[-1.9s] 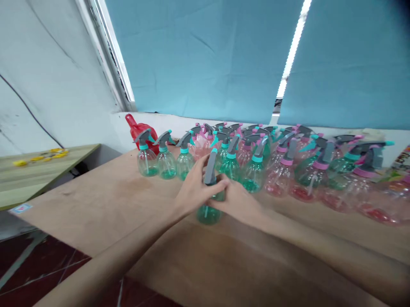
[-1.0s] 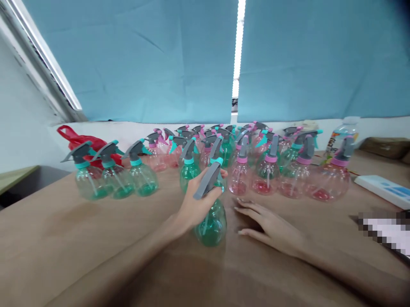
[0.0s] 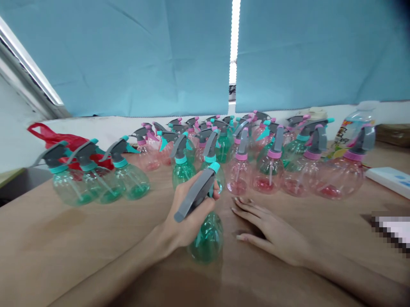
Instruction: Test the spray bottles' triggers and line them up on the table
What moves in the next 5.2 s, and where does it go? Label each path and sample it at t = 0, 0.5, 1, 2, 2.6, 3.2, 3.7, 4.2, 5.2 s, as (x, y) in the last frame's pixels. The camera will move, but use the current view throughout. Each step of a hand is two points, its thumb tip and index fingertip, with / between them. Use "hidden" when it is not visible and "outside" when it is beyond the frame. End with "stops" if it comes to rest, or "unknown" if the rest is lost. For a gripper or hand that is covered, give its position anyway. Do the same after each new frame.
left hand: (212, 197)/(217, 191) (217, 194)/(222, 177) (217, 192)/(222, 177) (220, 191)/(223, 179) (215, 189)/(216, 188) (215, 192)/(221, 176) (215, 193)/(221, 179) (215, 193)/(220, 179) (213, 198)/(218, 192)

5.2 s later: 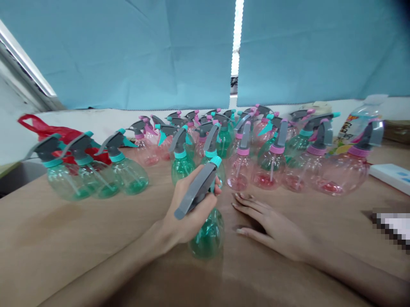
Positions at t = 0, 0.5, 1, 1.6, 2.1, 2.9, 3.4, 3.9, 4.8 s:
left hand: (213, 194)/(219, 188) (216, 192)/(226, 173) (216, 192)/(225, 174) (217, 192)/(226, 176) (213, 192)/(223, 175) (215, 196)/(218, 186) (216, 190)/(222, 173) (217, 191)/(223, 174) (217, 197)/(223, 193)

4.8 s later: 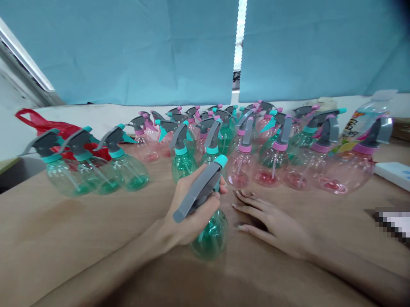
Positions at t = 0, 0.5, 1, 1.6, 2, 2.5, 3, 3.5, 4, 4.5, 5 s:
green spray bottle with grey trigger head: (208, 221) (209, 215) (210, 215) (210, 215) (210, 215) (209, 218) (210, 218) (208, 219) (160, 225) (138, 194) (151, 174)
left hand: (218, 194)/(224, 190) (219, 191)/(229, 171) (221, 189)/(230, 171) (221, 188)/(230, 169) (220, 191)/(229, 172) (215, 196)/(224, 188) (220, 194)/(231, 171) (217, 192)/(226, 173) (172, 196)/(170, 172) (136, 186)/(131, 183) (149, 166)/(146, 164)

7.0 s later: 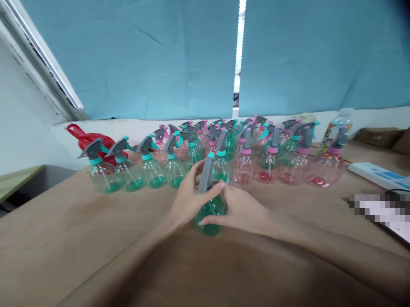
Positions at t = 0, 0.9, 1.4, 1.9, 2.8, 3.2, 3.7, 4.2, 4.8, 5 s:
green spray bottle with grey trigger head: (210, 205) (232, 199) (233, 196) stops
left hand: (221, 184)/(210, 163) (238, 180)/(245, 175) (238, 181)/(243, 175) (240, 180)/(248, 164) (241, 178)/(249, 165) (237, 179)/(243, 177) (237, 176)/(240, 167) (240, 175)/(242, 160) (237, 180)/(244, 173) (236, 180)/(241, 178)
right hand: (201, 221)/(211, 193) (262, 222)/(252, 199) (263, 218)/(253, 199) unknown

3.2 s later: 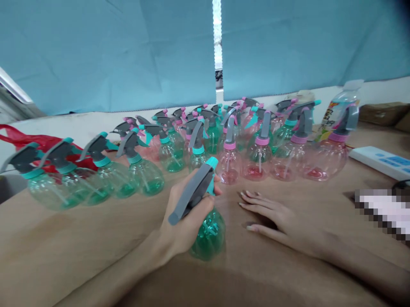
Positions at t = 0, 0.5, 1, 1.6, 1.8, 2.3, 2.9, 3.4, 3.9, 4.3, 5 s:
left hand: (211, 195)/(219, 191) (213, 188)/(217, 174) (216, 188)/(219, 165) (211, 197)/(221, 184) (209, 197)/(216, 194) (213, 190)/(215, 187) (219, 192)/(216, 183) (218, 196)/(220, 174) (219, 198)/(219, 171) (214, 199)/(215, 190) (214, 198)/(216, 189)

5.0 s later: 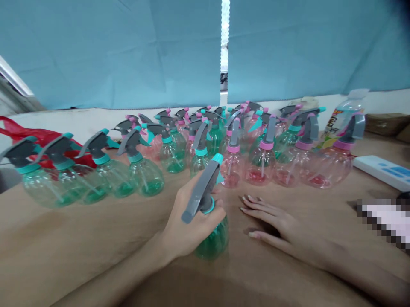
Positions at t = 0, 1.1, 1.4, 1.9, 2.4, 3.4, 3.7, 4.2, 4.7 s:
green spray bottle with grey trigger head: (210, 221) (211, 222) (212, 224) (200, 225) (148, 224) (168, 177) (169, 174) (168, 173) (162, 171)
left hand: (218, 202)/(220, 192) (219, 202)/(220, 194) (218, 198)/(218, 191) (211, 193)/(210, 174) (168, 194)/(156, 162) (138, 230)/(145, 228) (141, 230)/(147, 228) (147, 227)/(150, 224) (177, 190)/(179, 180)
right hand: (255, 236)/(242, 209) (254, 235)/(242, 209) (253, 236)/(241, 209) (220, 252)/(217, 203) (145, 239)/(162, 194) (166, 183)/(183, 165) (167, 180)/(183, 163) (166, 181)/(180, 160) (203, 173)/(210, 162)

